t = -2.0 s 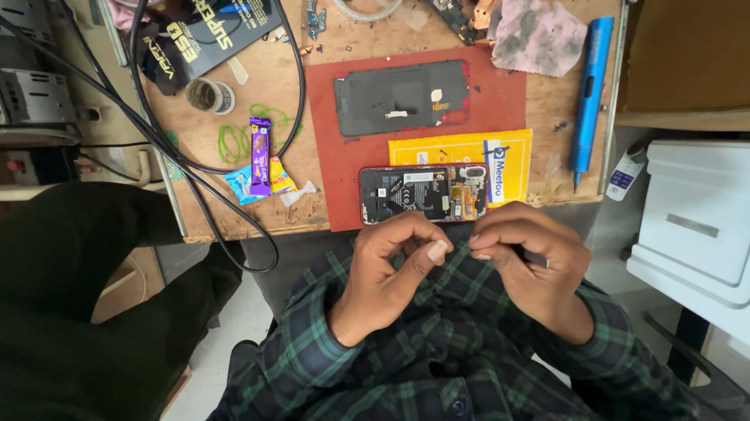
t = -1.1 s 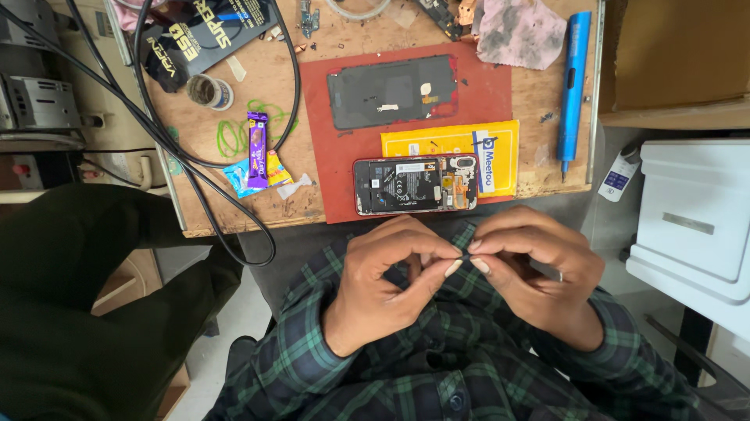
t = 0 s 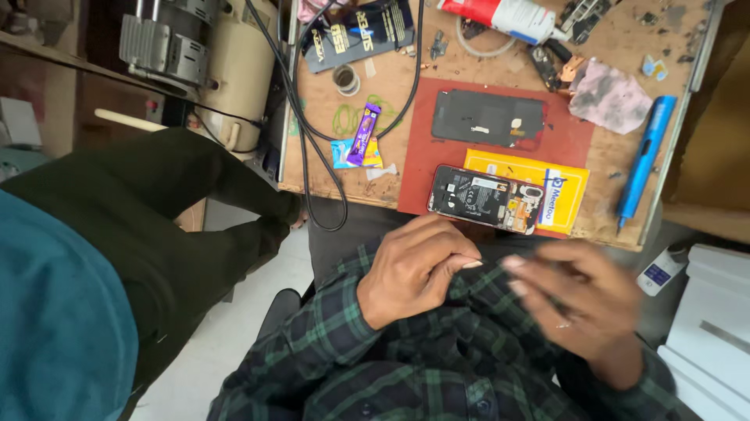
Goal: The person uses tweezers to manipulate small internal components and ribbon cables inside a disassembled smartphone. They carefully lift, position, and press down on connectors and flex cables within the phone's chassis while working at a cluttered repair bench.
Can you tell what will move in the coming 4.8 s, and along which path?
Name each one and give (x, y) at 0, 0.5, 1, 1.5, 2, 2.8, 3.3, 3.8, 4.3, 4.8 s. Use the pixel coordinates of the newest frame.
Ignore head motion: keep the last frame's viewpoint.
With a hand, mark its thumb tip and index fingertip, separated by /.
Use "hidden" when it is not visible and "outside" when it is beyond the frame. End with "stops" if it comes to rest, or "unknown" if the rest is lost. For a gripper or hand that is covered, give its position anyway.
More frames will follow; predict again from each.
metal tweezers: hidden hidden hidden hidden (660, 173) (645, 174) (583, 222) (609, 181) (628, 149) (628, 149)
tiny black plastic strip: (484, 261) (474, 257) (468, 252) (462, 247) hidden hidden hidden hidden hidden hidden
left hand: (472, 257)/(471, 253) (461, 246)/(457, 249) (455, 246)/(448, 245) (453, 248)/(448, 245) (431, 228)/(437, 229) (437, 239)/(443, 231) (445, 251)/(450, 240) (449, 249)/(454, 243) (456, 249)/(461, 243) (388, 163)/(390, 143)
right hand: (515, 277)/(516, 258) (500, 279)/(503, 245) (471, 306)/(458, 251) (470, 250)/(473, 240) (630, 153)/(621, 135) (619, 151)/(604, 137) (550, 209)/(539, 200) (584, 145)/(588, 151) (630, 106)/(627, 104) (536, 185)/(538, 180)

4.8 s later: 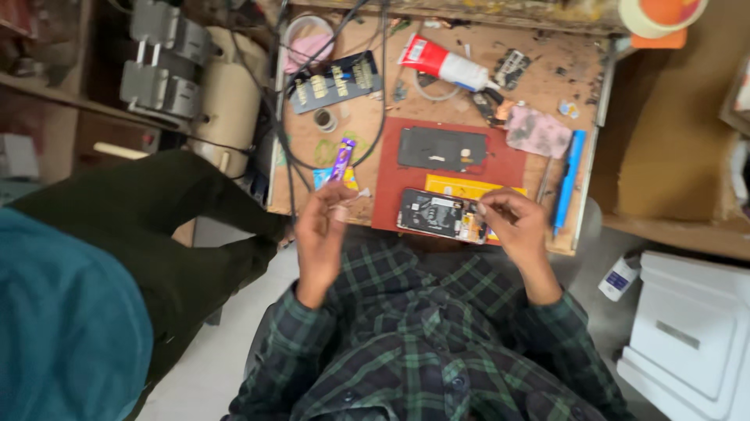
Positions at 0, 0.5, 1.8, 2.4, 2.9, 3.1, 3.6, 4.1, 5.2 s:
left hand: (343, 206)/(344, 187) (118, 270)/(119, 207) (443, 247)/(439, 232) (456, 226)/(466, 188) (455, 227)/(465, 193) stops
right hand: (482, 207)/(483, 203) (498, 204)/(498, 200) (495, 205)/(499, 198) (483, 204)/(486, 198) (482, 208)/(484, 202) (481, 210)/(485, 202) (482, 207)/(485, 200) (496, 212)/(501, 204) (487, 207)/(492, 201)

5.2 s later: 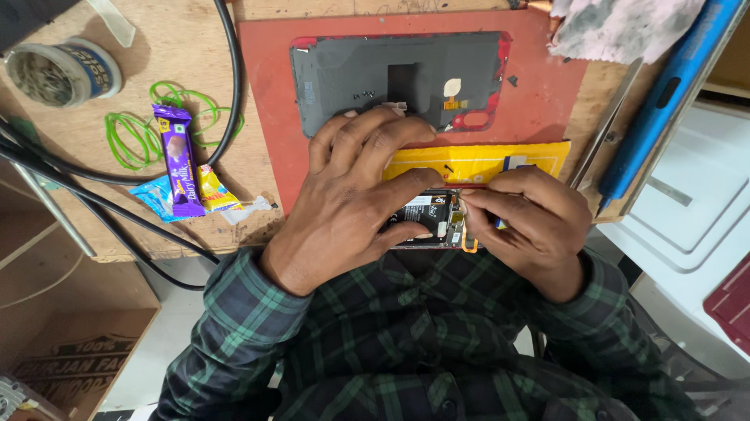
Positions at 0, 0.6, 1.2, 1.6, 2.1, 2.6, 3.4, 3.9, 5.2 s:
right hand: (463, 195)/(472, 186) (461, 193)/(468, 184) (460, 193)/(470, 188) (462, 195)/(471, 189) (462, 194)/(468, 189) (454, 210)/(462, 203) (451, 206)/(451, 191) (464, 197)/(466, 191) (478, 196)/(487, 185)

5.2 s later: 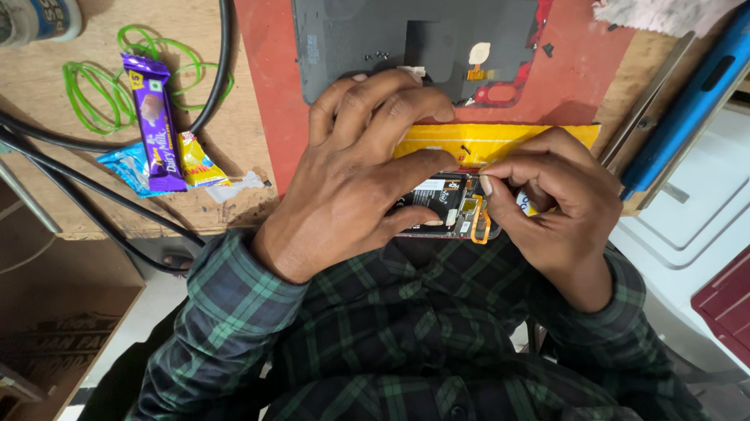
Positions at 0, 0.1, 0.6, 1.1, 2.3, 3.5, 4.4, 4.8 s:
tiny black plastic strip: (471, 171) (470, 171) (461, 174) (459, 170) (463, 173) (463, 170) (461, 161) (462, 157)
right hand: (485, 177)/(496, 165) (485, 176)/(493, 164) (475, 175)/(483, 170) (476, 173)/(483, 170) (472, 178)/(481, 166) (470, 173)/(480, 168) (487, 177)/(474, 158) (487, 163)/(478, 153)

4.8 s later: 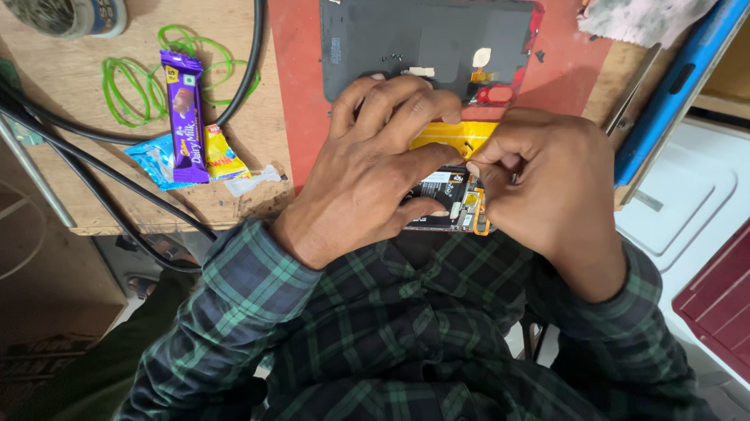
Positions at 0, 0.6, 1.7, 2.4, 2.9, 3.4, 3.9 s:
tiny black plastic strip: (466, 163) (473, 164) hidden hidden (510, 153) (552, 139) (537, 123)
left hand: (434, 219)/(448, 164) (434, 222)/(446, 165) (432, 207)/(448, 153) (435, 216)/(442, 155) (435, 217)/(435, 155) (435, 218)/(433, 157) (436, 217)/(424, 156)
right hand: (490, 167)/(482, 158) (492, 168)/(481, 152) (471, 170)/(476, 160) (467, 174)/(477, 166) (521, 153)/(533, 141) (565, 141)/(580, 133) (550, 133)/(559, 120)

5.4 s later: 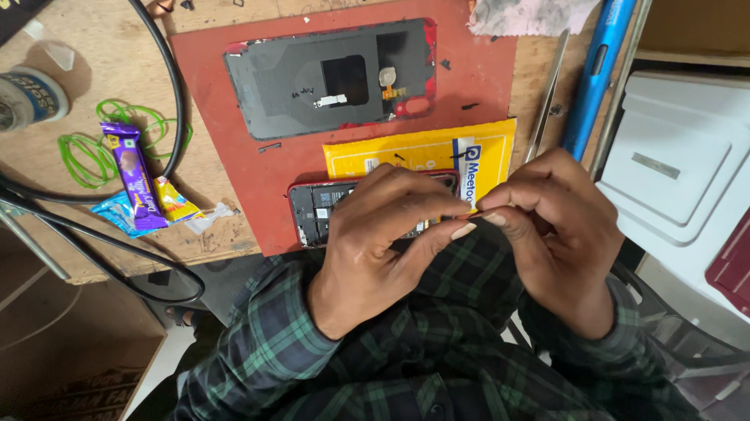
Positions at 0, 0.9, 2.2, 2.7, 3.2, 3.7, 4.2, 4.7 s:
tiny black plastic strip: (476, 215) (472, 218) (461, 219) (463, 225) (457, 251) (480, 213) (477, 158) (479, 181)
tiny black plastic strip: (464, 154) (464, 154) (464, 154) (464, 154) (464, 154) (464, 154) (468, 145) (471, 171)
left hand: (464, 231)/(462, 207) (451, 217)/(449, 214) (440, 218)/(444, 207) (450, 228)/(450, 218) (461, 257)/(459, 251) (457, 215)/(446, 199) (447, 176)/(443, 163) (449, 191)/(457, 170)
right hand: (485, 205)/(493, 194) (482, 216)/(487, 198) (474, 221)/(483, 197) (467, 232)/(478, 208) (448, 261)/(461, 240) (492, 209)/(500, 199) (490, 163)/(495, 149) (487, 179)/(496, 167)

